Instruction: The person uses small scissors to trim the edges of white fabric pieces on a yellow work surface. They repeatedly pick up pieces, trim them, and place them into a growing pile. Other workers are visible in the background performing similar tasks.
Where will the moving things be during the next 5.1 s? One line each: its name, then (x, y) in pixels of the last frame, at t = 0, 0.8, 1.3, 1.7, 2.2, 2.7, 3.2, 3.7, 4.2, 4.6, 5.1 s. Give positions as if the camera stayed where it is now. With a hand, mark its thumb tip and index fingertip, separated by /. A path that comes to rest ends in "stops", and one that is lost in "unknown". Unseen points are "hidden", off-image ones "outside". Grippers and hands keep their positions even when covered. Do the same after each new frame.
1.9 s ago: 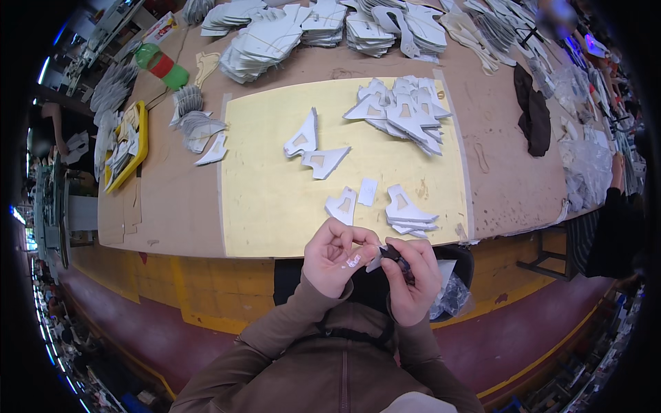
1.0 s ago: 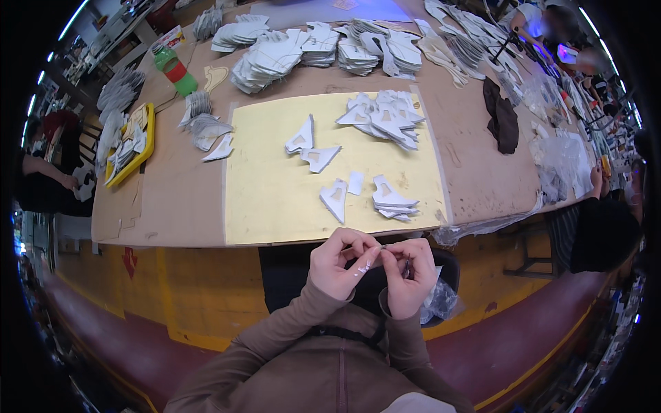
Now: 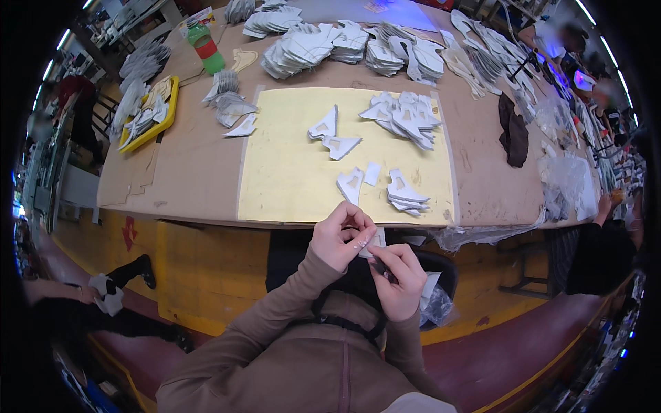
small black scissors: (382, 268) (414, 241) (440, 210) (372, 203) (377, 197) (381, 201) (384, 206) (384, 207) (377, 202) (389, 210) (401, 214)
white triangular fabric piece: (374, 243) (385, 224) (407, 190) stops
white triangular fabric piece: (341, 147) (341, 147) (342, 151) (356, 182) (364, 197) (368, 203) (373, 201) (372, 207) (370, 204) (372, 204) (379, 197)
left hand: (371, 229)/(361, 224) (354, 197)/(348, 189) (325, 152)/(320, 150) (332, 174)/(334, 170) (356, 190)/(360, 188) (358, 195)/(362, 192) (358, 198)/(360, 195) (363, 202)/(363, 198) (364, 201)/(365, 196) stops
right hand: (375, 264)/(376, 251) (399, 231)/(402, 222) (428, 209)/(435, 193) (359, 205)/(365, 181) (371, 203)/(376, 181) (372, 205)/(378, 186) (376, 209)/(383, 188) (372, 209)/(379, 190) (372, 208)/(376, 189) (376, 208)/(377, 193) (369, 216)/(365, 200)

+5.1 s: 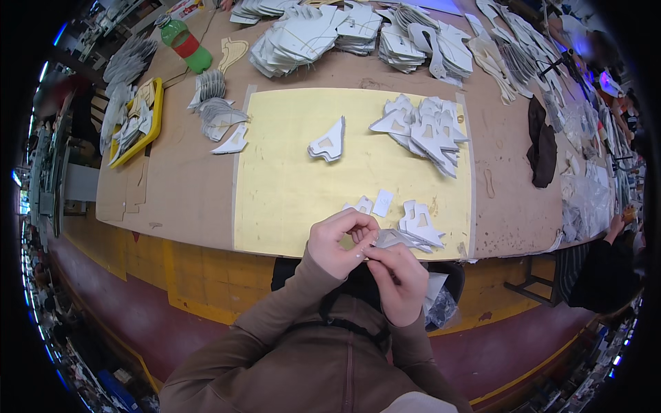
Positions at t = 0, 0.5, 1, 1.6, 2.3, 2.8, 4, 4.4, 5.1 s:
small black scissors: (411, 259) (422, 261) (450, 255) (433, 258) (426, 263) (422, 262) (314, 230) (344, 245) (377, 237)
white triangular fabric piece: (388, 241) (391, 252) (423, 230) stops
white triangular fabric piece: (329, 142) (329, 142) (331, 146) (312, 161) (301, 170) (304, 173) (299, 184) (353, 217) (364, 240)
white triangular fabric piece: hidden hidden hidden hidden (308, 162) (308, 162) (310, 182) stops
left hand: (371, 235)/(370, 229) (376, 242)/(377, 233) (322, 158)/(313, 142) (284, 167)/(285, 160) (279, 165)/(280, 163) (283, 170)/(287, 169) (274, 184)/(272, 175) (332, 206)/(334, 199) (357, 229)/(361, 224)
right hand: (375, 262)/(371, 246) (402, 253)/(413, 235) (439, 247)/(446, 235) (422, 251)/(426, 238) (412, 257)/(416, 243) (409, 257)/(413, 244) (325, 238)/(318, 221) (347, 247)/(348, 232) (370, 243)/(377, 222)

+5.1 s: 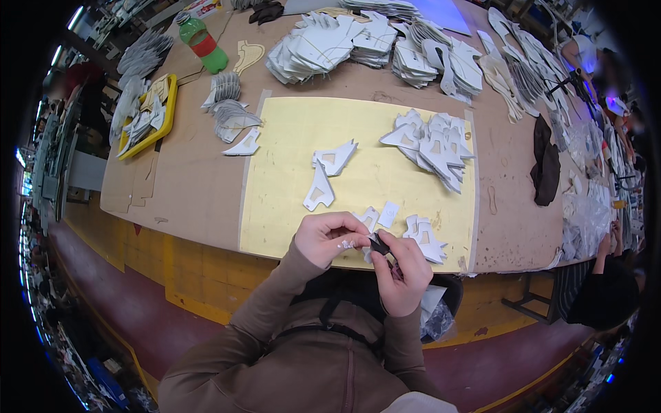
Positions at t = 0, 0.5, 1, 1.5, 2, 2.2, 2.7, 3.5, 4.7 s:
small black scissors: (381, 247) (390, 253) (399, 251) (396, 246) (450, 258) (436, 265) (417, 269) (405, 270) (425, 286)
white triangular fabric piece: (369, 249) (378, 255) (395, 257) (381, 260) (424, 240) stops
left hand: (362, 238)/(366, 233) (365, 245)/(368, 242) (367, 248)/(370, 242) (379, 246)/(382, 238) (428, 245)/(430, 225) (419, 261)/(424, 244) (375, 217)/(381, 213) (384, 258)/(383, 253) (394, 266)/(408, 242)
right hand: (374, 252)/(382, 232) (377, 254)/(387, 236) (394, 253)/(398, 238) (400, 256)/(394, 237) (445, 262)/(457, 242) (425, 263)/(446, 242) (404, 267)/(422, 245) (395, 270)/(405, 252) (407, 271)/(410, 268)

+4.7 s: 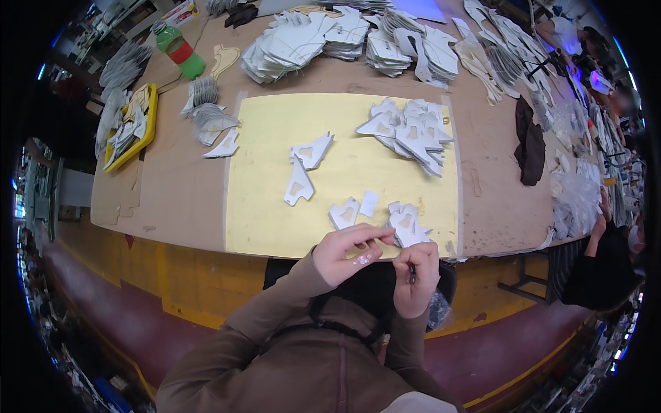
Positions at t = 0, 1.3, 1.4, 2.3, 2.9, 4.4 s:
small black scissors: (412, 273) (383, 285) (377, 283) (452, 299) (426, 306) (375, 218)
white triangular fabric piece: (299, 184) (299, 184) (299, 184) (299, 184) (299, 184) (368, 205)
left hand: (379, 255)/(391, 230) (374, 260)/(383, 221) (371, 258)/(377, 222) (259, 185)/(260, 171) (254, 188)/(248, 170) (354, 211)/(358, 195)
right hand: (393, 259)/(395, 255) (364, 273)/(366, 265) (366, 269)/(367, 262) (446, 287)/(449, 285) (424, 299)/(428, 299) (369, 222)/(376, 203)

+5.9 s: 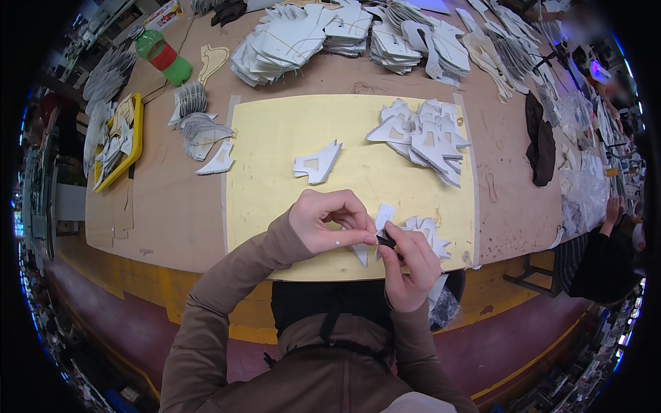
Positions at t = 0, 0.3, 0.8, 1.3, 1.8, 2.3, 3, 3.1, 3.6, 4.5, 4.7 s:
small black scissors: (386, 242) (386, 242) (389, 246) (398, 240) (389, 235) (369, 240) (449, 251) (455, 252) (429, 274) (382, 233) (383, 234)
white triangular fabric piece: (376, 241) (376, 241) (384, 238) (380, 247) (376, 241) (379, 227) (423, 243) (422, 241) (422, 241) hidden hidden
white triangular fabric piece: (318, 164) (318, 164) (318, 164) (318, 164) (318, 164) (318, 164) (318, 164) (318, 164) (333, 168) (362, 228) (363, 230)
left hand: (366, 241)/(355, 228) (365, 241)/(355, 230) (367, 237)/(351, 224) (366, 237)/(350, 228) (366, 234)/(337, 223) (361, 222)/(340, 217) (316, 171)/(310, 147) (308, 174)/(302, 149) (321, 161)/(322, 150) (359, 227)/(361, 223) (359, 230)/(361, 225)
right hand: (380, 248)/(388, 224) (380, 248)/(388, 224) (384, 248)/(389, 229) (382, 246)/(381, 229) (385, 247)/(382, 233) (359, 251)/(354, 234) (433, 245)/(442, 228) (441, 243)/(453, 224) (402, 264)/(412, 243) (372, 234)/(380, 217) (372, 235)/(380, 218)

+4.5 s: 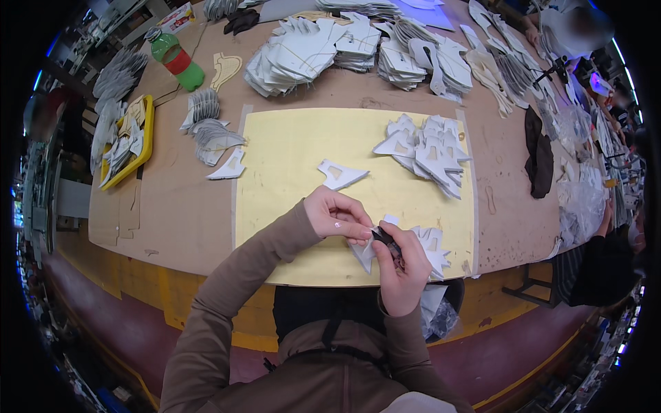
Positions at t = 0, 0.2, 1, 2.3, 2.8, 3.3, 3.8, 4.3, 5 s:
small black scissors: (386, 241) (387, 241) (406, 258) (416, 286) (382, 231) (382, 234) (390, 233) (379, 230) (385, 222)
white triangular fabric piece: (368, 235) (369, 237) (373, 239) (438, 246) stops
white triangular fabric piece: (341, 176) (341, 176) (341, 176) (363, 203) (365, 229) (367, 233) (367, 236) (381, 225) (373, 237)
left hand: (365, 235)/(366, 231) (365, 238)/(367, 233) (367, 228)/(362, 224) (349, 189)/(349, 180) (364, 220)/(368, 216) (363, 223)/(367, 221) stops
right hand: (377, 242)/(385, 225) (377, 243)/(385, 227) (383, 251)/(386, 237) (401, 284)/(409, 265) (377, 237)/(382, 217) (376, 238)/(381, 218) (379, 238)/(380, 221) stops

